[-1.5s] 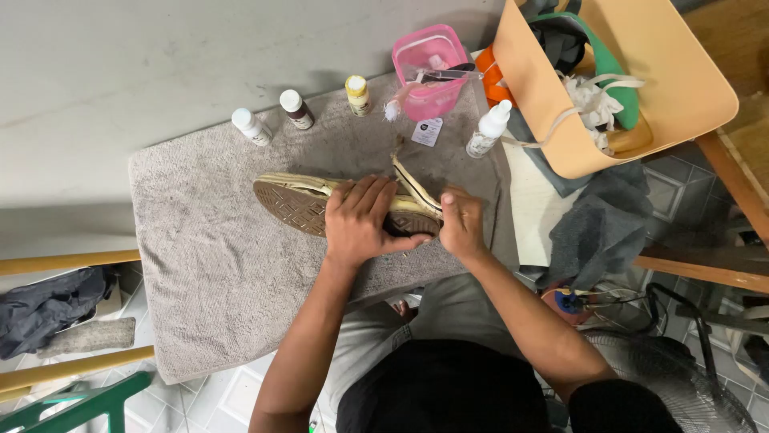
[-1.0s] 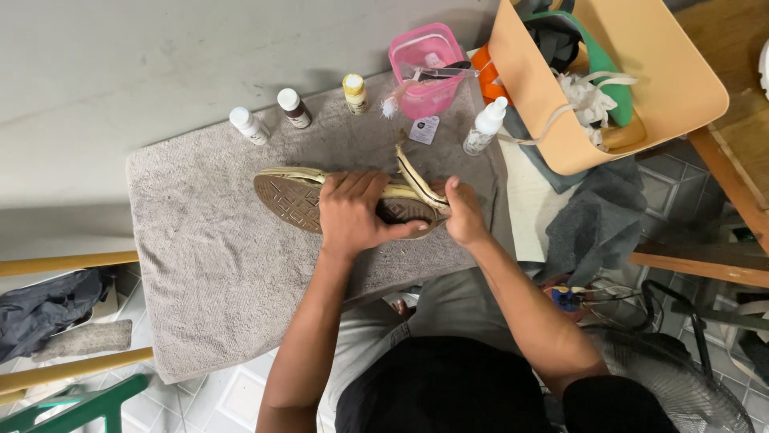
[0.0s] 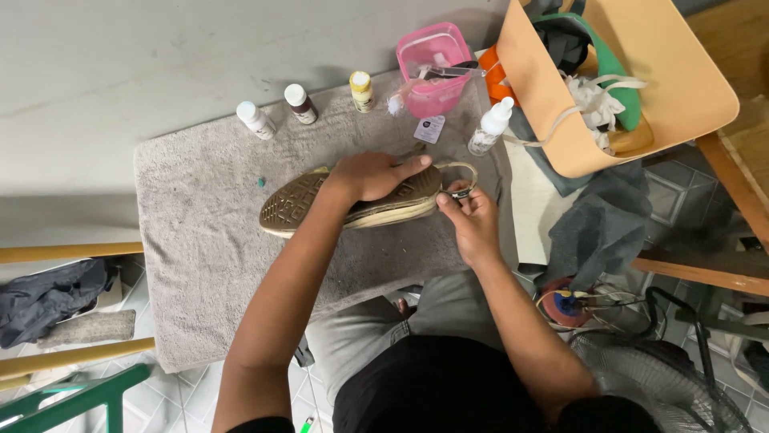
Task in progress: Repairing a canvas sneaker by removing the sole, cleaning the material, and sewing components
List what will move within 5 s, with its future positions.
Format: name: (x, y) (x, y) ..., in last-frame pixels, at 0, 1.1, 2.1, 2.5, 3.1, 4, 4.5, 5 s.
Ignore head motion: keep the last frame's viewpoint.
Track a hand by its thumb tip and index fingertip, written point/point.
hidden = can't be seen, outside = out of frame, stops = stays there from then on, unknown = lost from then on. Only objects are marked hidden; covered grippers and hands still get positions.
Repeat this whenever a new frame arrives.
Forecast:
cream rubber sole strip: (459, 192) (455, 191) (448, 190) (404, 200) (399, 207) (418, 228) (380, 206) (362, 208)
left hand: (432, 158)/(402, 180) (443, 164)/(459, 167) (439, 156)/(452, 168) (436, 163)/(441, 168) (441, 188)/(446, 172) (414, 214)/(434, 169) (416, 182)/(415, 165) (318, 281)/(304, 197)
right hand: (439, 198)/(450, 192) (451, 198)/(453, 194) (450, 213)/(478, 226) (408, 208)/(433, 195) (404, 220)/(421, 230) (422, 255)/(450, 250) (404, 207)/(422, 194) (385, 207)/(409, 184)

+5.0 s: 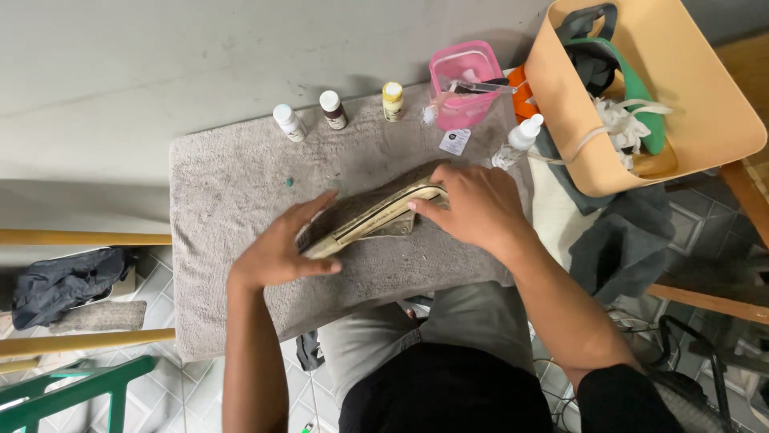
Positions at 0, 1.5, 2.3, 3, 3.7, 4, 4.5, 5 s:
olive canvas sneaker: (373, 212) (380, 208) (394, 202) (396, 203) (386, 210) stops
cream rubber sole strip: (390, 204) (355, 246) (343, 270) (367, 251) (358, 256) (359, 254) (352, 247) (350, 237)
left hand: (344, 272)/(335, 190) (347, 246)/(328, 216) (359, 262)/(333, 210) (345, 249)/(329, 243) (343, 249)/(328, 248) (344, 266)/(327, 250) (317, 262)/(323, 261) (319, 256)/(317, 249)
right hand: (414, 204)/(436, 185) (382, 270)/(376, 224) (356, 294)/(379, 296) (468, 217)/(457, 208) (404, 233)/(395, 201) (385, 224)/(377, 199) (385, 221)/(376, 195) (384, 219)/(375, 186)

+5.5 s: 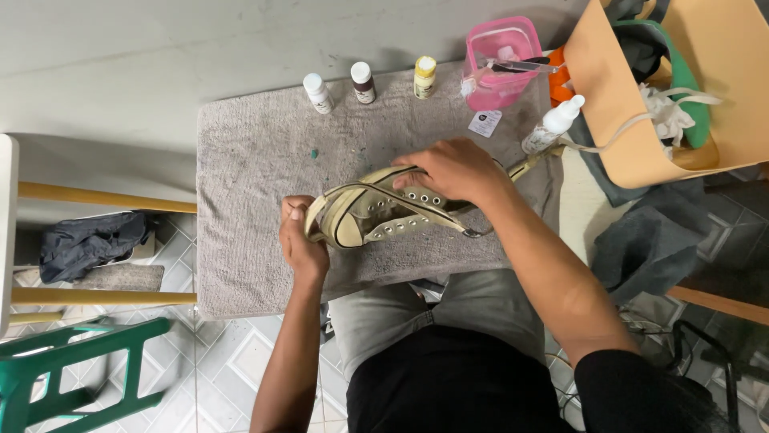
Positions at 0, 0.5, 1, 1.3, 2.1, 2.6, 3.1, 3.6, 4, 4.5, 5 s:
olive canvas sneaker: (402, 207) (404, 201) (419, 165) (426, 158) (435, 159) (449, 175) (416, 170) (416, 157) stops
cream rubber sole strip: (336, 192) (312, 176) (276, 208) (289, 153) (323, 190) (359, 214) (384, 230) stops
left hand: (292, 214)/(315, 220) (283, 188)/(296, 212) (232, 213)/(250, 234) (235, 201)/(257, 219) (321, 174)/(287, 152) (355, 224)/(347, 196) (377, 198)/(337, 121) (382, 195)/(338, 148) (382, 191)/(337, 146) (383, 188)/(337, 146) (379, 184)/(338, 145)
right hand: (392, 184)/(397, 170) (390, 174)/(413, 179) (405, 135)/(433, 163) (424, 134)/(453, 144) (466, 171)/(474, 158) (490, 164)/(496, 152) (464, 151)/(463, 147) (408, 205)/(412, 173) (404, 187)/(400, 177) stops

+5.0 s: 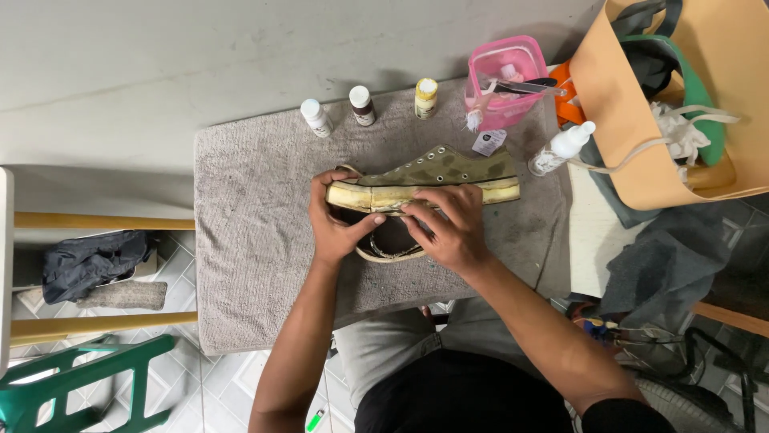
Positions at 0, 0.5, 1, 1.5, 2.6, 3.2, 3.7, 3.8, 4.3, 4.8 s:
olive canvas sneaker: (422, 183) (424, 183) (424, 183) (423, 182) (421, 186) (424, 187) (424, 193) (423, 190) (424, 193) (428, 202)
clear-handled toothbrush: (526, 87) (526, 87) (526, 87) (526, 87) (523, 79) (543, 96) (542, 94) (540, 109) (538, 180) (497, 231)
left hand: (383, 215)/(340, 175) (384, 212)/(340, 178) (384, 207)/(337, 178) (386, 211)/(337, 176) (384, 219)/(336, 177) (377, 216)/(339, 181) (380, 216)/(341, 189) (379, 216)/(341, 190) (381, 222)/(342, 196) (393, 248)/(357, 210)
right hand: (407, 212)/(404, 208) (408, 214)/(405, 210) (406, 213)/(401, 204) (404, 215)/(400, 202) (557, 72)/(555, 69) (565, 114)/(563, 102) (567, 112)/(566, 110) (558, 127)/(562, 124) (575, 212)/(568, 197) (515, 248)/(516, 241)

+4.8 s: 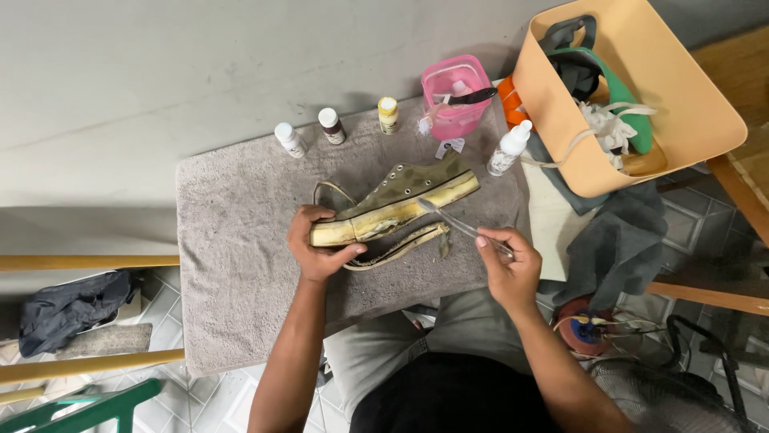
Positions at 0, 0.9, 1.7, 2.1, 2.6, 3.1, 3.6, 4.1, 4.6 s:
olive canvas sneaker: (395, 202) (395, 194) stops
clear-handled toothbrush: (463, 225) (461, 199) (426, 233) (401, 245) (420, 236) (425, 219) (492, 109) (476, 99) (476, 99)
white spray bottle: (509, 148) (509, 148) (509, 148) (509, 148) (509, 148) (509, 148) (509, 148) (509, 148) (737, 188)
left hand: (367, 246)/(331, 216) (380, 242)/(354, 224) (371, 252)/(346, 225) (371, 253)/(352, 228) (369, 251)/(348, 223) (366, 249)/(342, 219) (359, 242)/(336, 216) stops
right hand: (480, 239)/(480, 233) (476, 219)/(472, 208) (441, 249)/(437, 239) (430, 261)/(424, 250) (440, 252)/(435, 241) (445, 237)/(438, 227) (518, 137)/(516, 117) (528, 149)/(554, 125) (688, 175)/(761, 156)

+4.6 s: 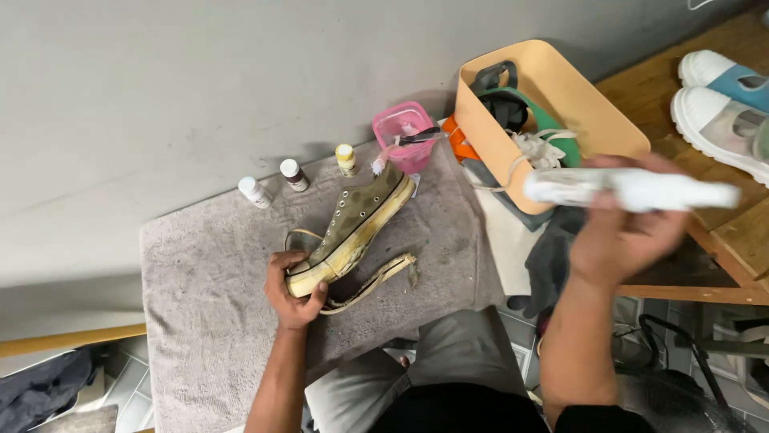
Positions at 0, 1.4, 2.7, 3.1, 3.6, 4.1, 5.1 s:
clear-handled toothbrush: (418, 137) (418, 137) (418, 137) (418, 137) (418, 130) (446, 135) (379, 250)
white spray bottle: (627, 190) (374, 259) (462, 171) stops
left hand: (326, 282)/(300, 258) (323, 278)/(299, 256) (333, 278)/(300, 251) (325, 278)/(303, 255) (329, 299)/(308, 241) (338, 294)/(340, 238) (321, 275)/(331, 202)
right hand: (594, 184)/(645, 162) (368, 271)/(350, 236) (446, 176)/(465, 144) (437, 157)/(446, 134) (438, 127)/(447, 129) (483, 132)/(501, 145) (409, 264)/(404, 264)

